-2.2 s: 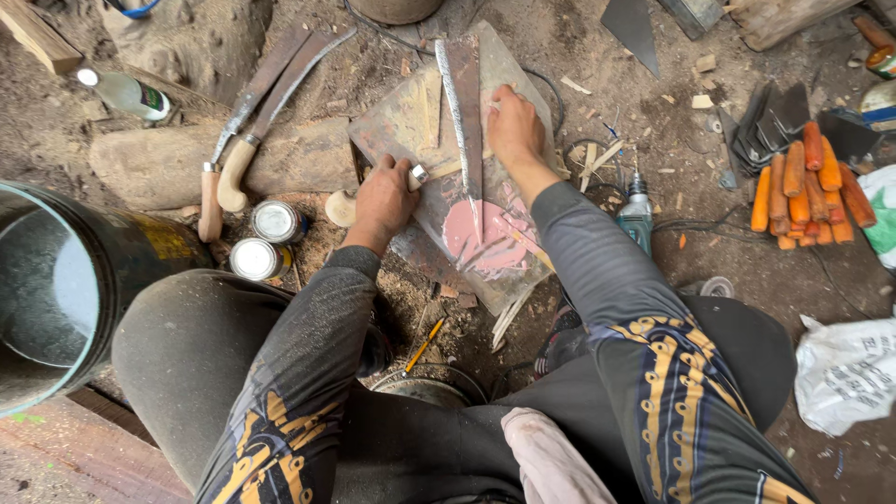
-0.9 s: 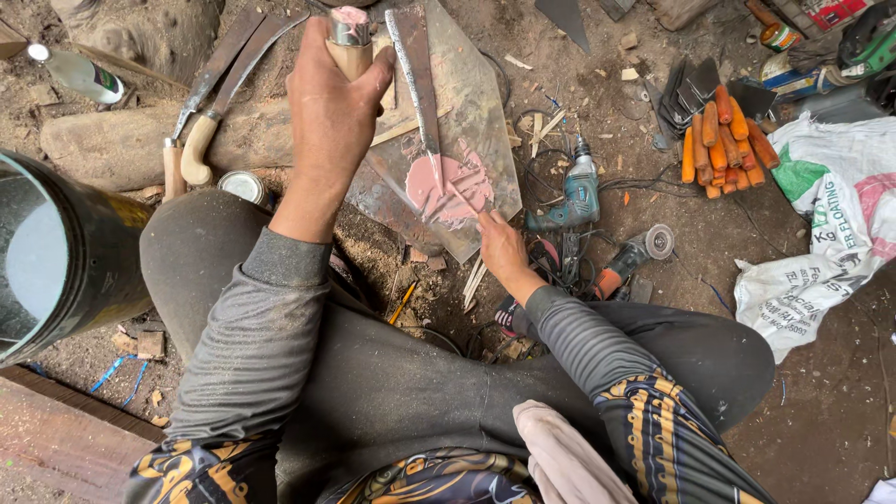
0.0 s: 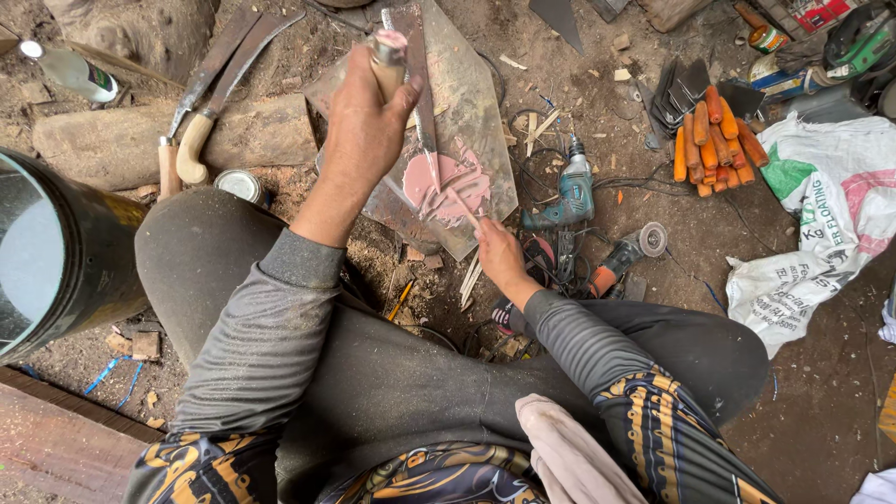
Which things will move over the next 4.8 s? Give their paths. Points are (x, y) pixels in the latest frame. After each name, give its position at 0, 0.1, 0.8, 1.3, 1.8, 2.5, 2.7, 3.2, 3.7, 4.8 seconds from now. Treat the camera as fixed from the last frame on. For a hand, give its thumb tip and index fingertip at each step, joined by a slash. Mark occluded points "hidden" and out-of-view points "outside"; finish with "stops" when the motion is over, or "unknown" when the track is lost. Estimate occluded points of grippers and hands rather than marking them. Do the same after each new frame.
wooden handle with metal ferrule: (386, 77) (395, 84) (416, 140) (429, 149) stops
wooden stick coated in pink paste: (465, 209) (454, 219) (491, 163) (482, 155) (496, 172) (497, 170) (494, 177) (486, 172) (496, 172) (494, 165)
left hand: (414, 82)/(390, 68) (425, 91)/(402, 79) (454, 157)/(439, 110) (466, 169)/(446, 125) (455, 162)/(438, 117) (456, 171)/(441, 122) (454, 168)/(438, 119) stops
right hand: (481, 235)/(482, 227) (472, 241)/(477, 237) (514, 200)/(514, 195) (501, 204)/(507, 189) (517, 213)/(517, 189) (522, 201)/(525, 187) (517, 206)/(521, 192) (498, 209)/(502, 192) (515, 205)/(521, 188) (515, 208)/(519, 187)

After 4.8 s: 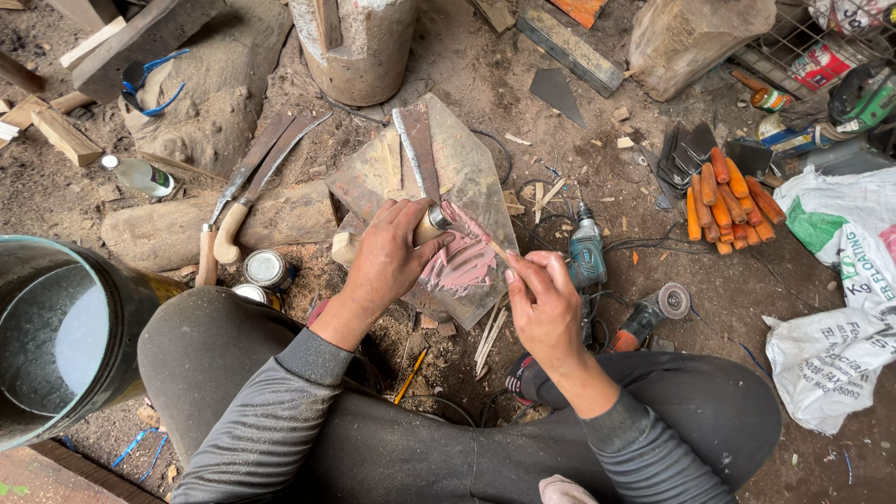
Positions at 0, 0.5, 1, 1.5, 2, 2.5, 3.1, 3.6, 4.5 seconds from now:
wooden handle with metal ferrule: (423, 228) (408, 215) (413, 203) (406, 202) (408, 206) (410, 236) (422, 244) (420, 239) (396, 210)
wooden stick coated in pink paste: (487, 239) (492, 247) (472, 290) (509, 277) (446, 306) (477, 260) (479, 258) (490, 260) (489, 271)
left hand: (449, 241)/(432, 202) (431, 225)/(408, 204) (440, 212)/(415, 188) (434, 207)/(412, 183) (434, 218)/(413, 195) (439, 249)/(420, 209) (453, 258)/(438, 222) (450, 256)/(431, 214) (418, 211)/(398, 207)
right hand: (510, 277)/(512, 258) (515, 286)/(513, 269) (492, 319)/(490, 306) (522, 300)/(522, 294) (472, 322)/(470, 309) (490, 280)/(491, 260) (491, 294)/(491, 268) (507, 294)/(504, 273) (498, 285)/(495, 268)

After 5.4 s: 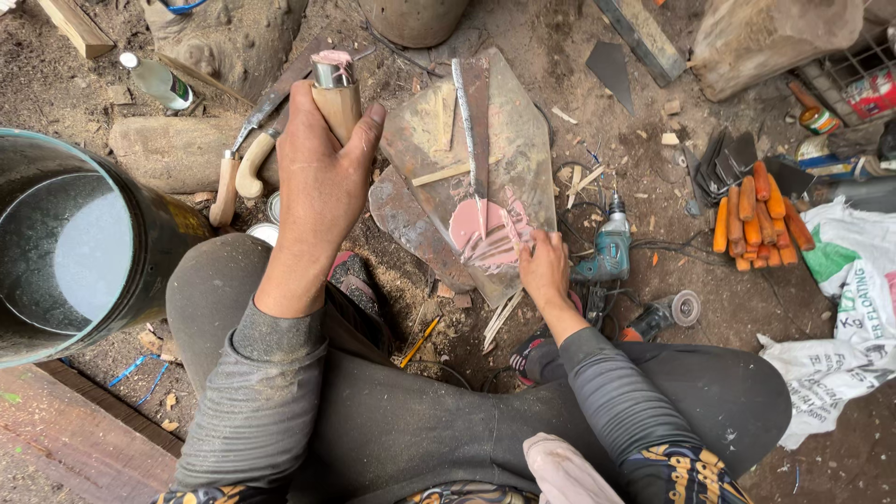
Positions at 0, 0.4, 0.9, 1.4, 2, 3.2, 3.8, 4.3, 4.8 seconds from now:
wooden handle with metal ferrule: (336, 112) (349, 109) (394, 111) (465, 210) (539, 258) (543, 266) (538, 257) (539, 263) (544, 270)
rusty machete blade: (473, 129) (468, 126) (504, 125) (833, 270) outside outside outside hidden outside
wooden stick coated in pink paste: (514, 235) (534, 294) stops
left hand: (380, 107)/(343, 101) (382, 113)/(349, 92) (423, 111)/(381, 101) (495, 222)/(483, 184) (576, 274)/(562, 246) (566, 287)/(562, 248) (569, 275)/(559, 242) (565, 281)/(556, 247) (571, 288)/(560, 250)
right hand: (523, 246)/(531, 236) (473, 161)/(499, 145) (504, 134)/(506, 136) (764, 180)/(768, 185) (831, 249)/(833, 255) (697, 253)/(691, 250) (736, 247)/(730, 248) outside (726, 246)/(722, 247)

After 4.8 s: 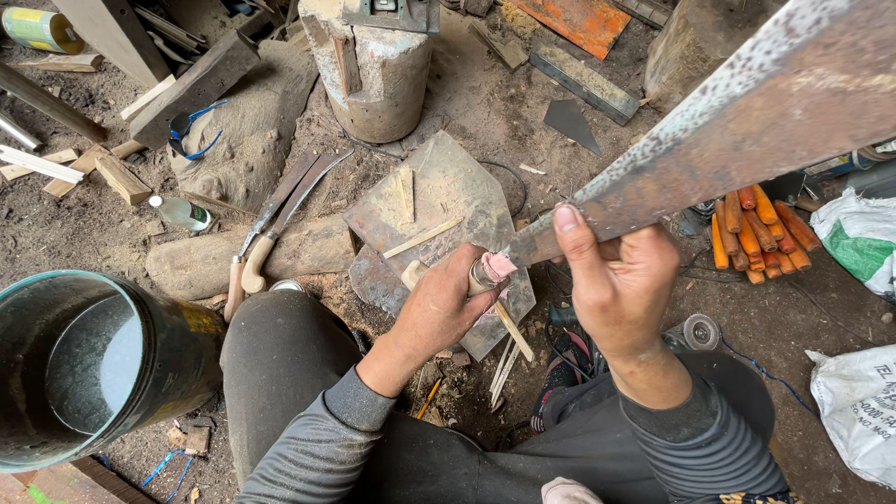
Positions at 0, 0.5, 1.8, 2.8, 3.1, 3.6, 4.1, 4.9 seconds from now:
wooden handle with metal ferrule: (473, 279) (473, 278) (411, 316) (414, 332) (415, 328) (345, 355) (338, 359) (350, 232)
rusty machete blade: (728, 140) (723, 146) (281, 119) (232, 118) (211, 120) (234, 158) (256, 170) (289, 172)
left hand: (501, 292)/(484, 260) (499, 293)/(481, 259) (177, 85)/(293, 63) (200, 87)/(281, 50) (182, 95)/(271, 54) (193, 136)/(246, 139) (224, 162)/(266, 167) unknown
right hand: (569, 218)/(570, 220) (545, 231)/(546, 228) (406, 334)/(396, 324) (414, 331)/(399, 338) (409, 337)/(395, 333) (371, 375)/(325, 332) (389, 359)/(311, 317) (328, 245)/(337, 233)

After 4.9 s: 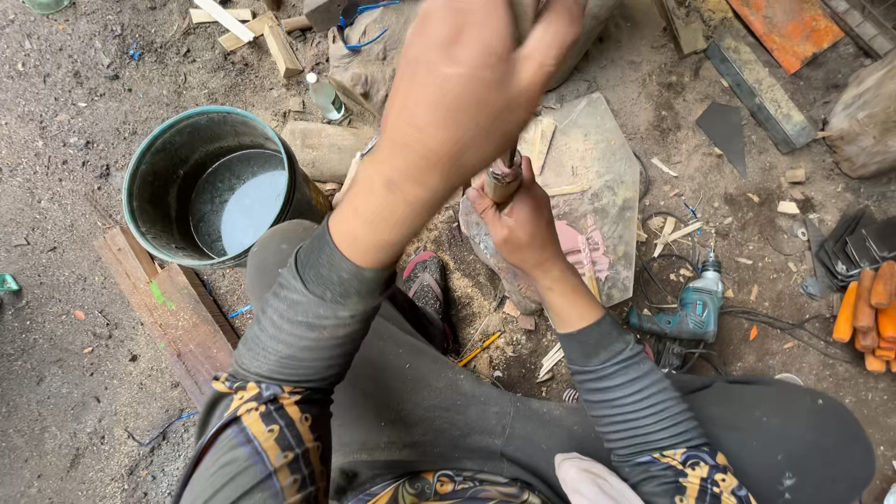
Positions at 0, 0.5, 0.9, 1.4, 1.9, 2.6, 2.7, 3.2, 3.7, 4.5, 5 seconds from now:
wooden handle with metal ferrule: (501, 186) (492, 218) (493, 230) (514, 288) (534, 300) (554, 292) (559, 294) (497, 298) (500, 261) (498, 291) (513, 326)
rusty machete blade: (461, 105) (479, 113) (521, 47) (508, 50) (479, 88) (488, 85) (487, 86) (463, 92) (438, 92) (424, 63) (509, 96)
right hand: (477, 192)/(487, 183) (474, 224)/(488, 219) (471, 241)/(480, 229) (493, 296)/(491, 281) (598, 251)/(490, 249) (628, 244)/(509, 241) (632, 243)/(510, 241) (502, 321)/(491, 261) (488, 326)/(524, 260) (550, 321)/(524, 266) (487, 314)/(489, 323)

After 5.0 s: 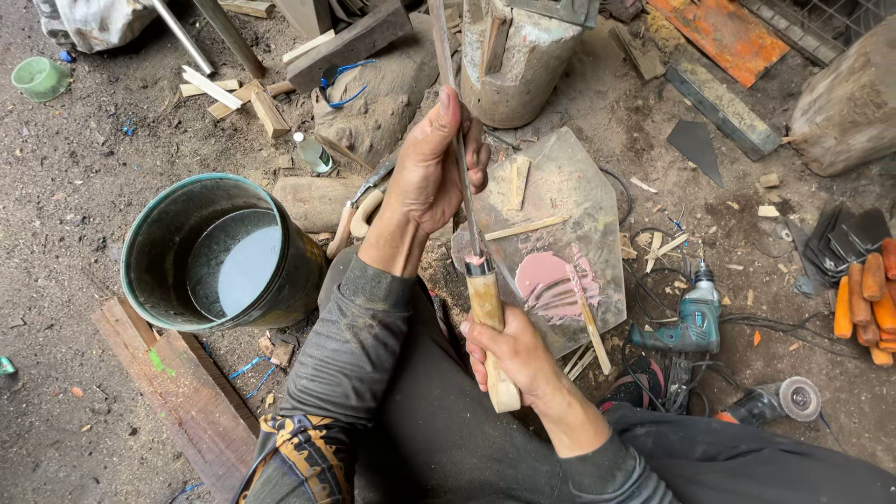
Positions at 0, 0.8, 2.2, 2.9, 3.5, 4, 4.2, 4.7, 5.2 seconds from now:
wooden handle with metal ferrule: (491, 333) (488, 319) (505, 262) (465, 303) (438, 300) (445, 275) (436, 257) (452, 248) (543, 240)
rusty machete blade: (454, 119) (448, 109) (449, 117) (410, 118) (415, 88) (426, 81) (417, 94) (428, 102) (496, 79)
dusty glass sheet with pink paste: (546, 235) (546, 235) (546, 235) (546, 235) (542, 226) (625, 212) (687, 214) (673, 229) (694, 195)
left hand: (441, 87)/(457, 128) (429, 83)/(457, 112) (439, 102)/(456, 129) (393, 90)/(419, 125) (393, 66)/(412, 109) (406, 64)/(421, 107) (403, 70)/(414, 111) (415, 78)/(425, 119) (483, 37)/(497, 73)
right hand: (465, 324)/(469, 334) (499, 267)/(456, 288) (516, 222)/(465, 244) (532, 253)/(504, 262) (618, 270)/(608, 284) (690, 277)/(675, 283) (726, 287)/(707, 285) (692, 290)/(681, 298) (561, 239)/(534, 246)

